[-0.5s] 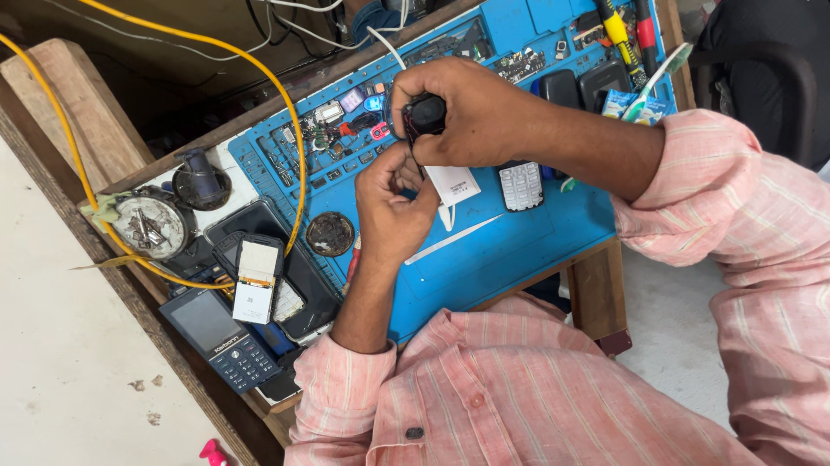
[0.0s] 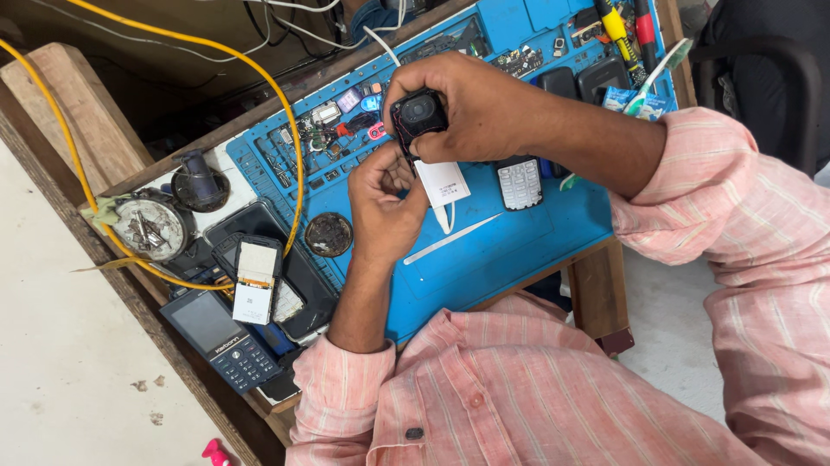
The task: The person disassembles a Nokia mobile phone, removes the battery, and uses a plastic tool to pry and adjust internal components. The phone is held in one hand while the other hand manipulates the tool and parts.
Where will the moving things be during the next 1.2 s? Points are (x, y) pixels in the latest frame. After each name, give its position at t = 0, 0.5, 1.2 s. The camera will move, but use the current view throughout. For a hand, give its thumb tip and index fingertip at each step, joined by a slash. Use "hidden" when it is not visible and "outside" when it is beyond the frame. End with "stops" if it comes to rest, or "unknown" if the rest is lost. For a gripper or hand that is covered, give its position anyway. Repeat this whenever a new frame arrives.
black disassembled Nokia phone: (427, 137) (429, 139) (385, 140)
left hand: (434, 166)/(430, 158) (436, 170)/(427, 164) (402, 160)/(397, 141)
right hand: (419, 149)/(398, 130) (423, 158)/(411, 128) (478, 127)/(475, 91)

